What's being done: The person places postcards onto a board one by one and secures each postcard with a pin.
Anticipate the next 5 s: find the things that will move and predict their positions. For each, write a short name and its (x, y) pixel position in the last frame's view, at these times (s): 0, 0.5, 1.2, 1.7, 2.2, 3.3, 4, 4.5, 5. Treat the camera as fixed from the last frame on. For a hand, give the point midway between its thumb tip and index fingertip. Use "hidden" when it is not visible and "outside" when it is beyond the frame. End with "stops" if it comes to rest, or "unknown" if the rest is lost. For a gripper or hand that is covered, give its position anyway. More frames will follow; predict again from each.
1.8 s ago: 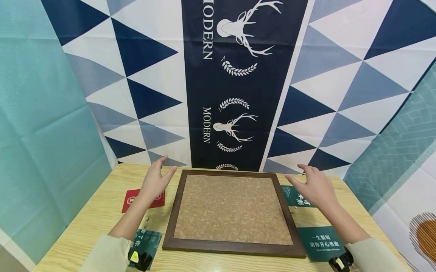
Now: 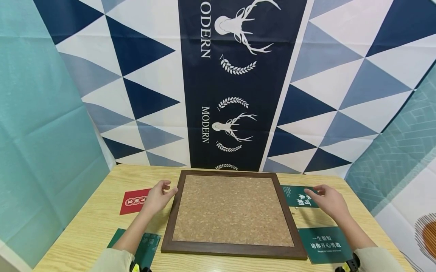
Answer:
left hand: (180, 186) (182, 190) (184, 196) (184, 201) stops
right hand: (317, 190) (324, 194) (331, 200) (332, 204) (332, 206) (328, 208) (326, 211) (328, 210) (333, 204)

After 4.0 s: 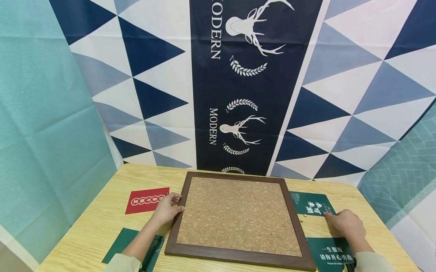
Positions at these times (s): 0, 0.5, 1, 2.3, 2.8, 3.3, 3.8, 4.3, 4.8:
green postcard with large white characters 未来可期: (313, 205) (314, 205) (316, 203) (319, 201) (317, 199) (314, 196) (312, 193) (304, 191) (295, 190)
right hand: (336, 220) (339, 219) (344, 213) (347, 208) unknown

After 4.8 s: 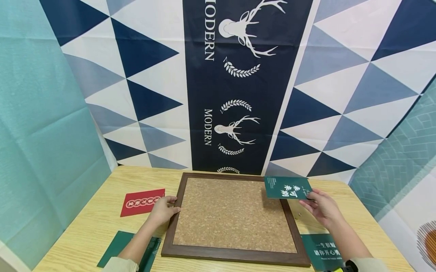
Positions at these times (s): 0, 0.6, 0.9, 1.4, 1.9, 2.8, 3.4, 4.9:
green postcard with large white characters 未来可期: (289, 188) (278, 187) (274, 186) (269, 185) (261, 185) (248, 185) (241, 186) (226, 188)
right hand: (313, 192) (303, 190) (300, 189) (295, 188) (287, 188) (274, 187) (265, 187) (249, 191)

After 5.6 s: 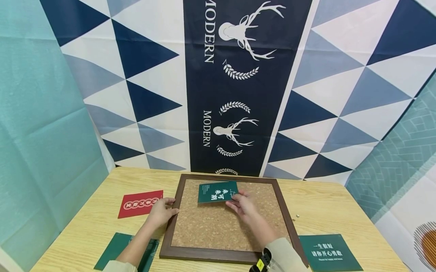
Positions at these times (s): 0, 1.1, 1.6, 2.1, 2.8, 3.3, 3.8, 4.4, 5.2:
green postcard with large white characters 未来可期: (218, 192) (214, 195) (213, 196) stops
right hand: (241, 194) (239, 197) (239, 199) (239, 200) (237, 203) (237, 203) (238, 203) (239, 202) (250, 199)

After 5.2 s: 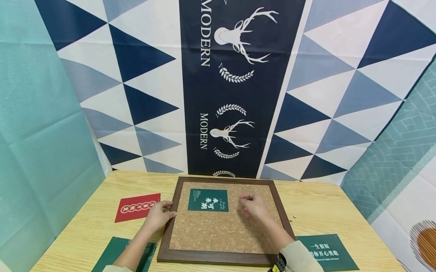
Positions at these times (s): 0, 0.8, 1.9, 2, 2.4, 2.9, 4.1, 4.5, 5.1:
right hand: (247, 200) (260, 200) (282, 200) (284, 200) (292, 200) (304, 204) (302, 217) (300, 219) (300, 221)

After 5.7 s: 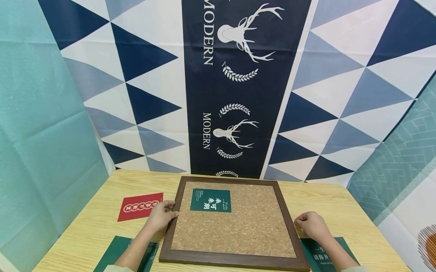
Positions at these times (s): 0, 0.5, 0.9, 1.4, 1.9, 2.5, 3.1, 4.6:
small push pin: hidden (295, 221) (298, 219) (298, 219) (297, 218) (296, 217) (295, 215) (277, 209)
left hand: (183, 208) (183, 208) (183, 208) (183, 208) (182, 206) (183, 206) (184, 203) (199, 197)
right hand: (304, 224) (304, 224) (305, 226) (305, 227) (305, 224) (304, 219) (303, 216) (285, 211)

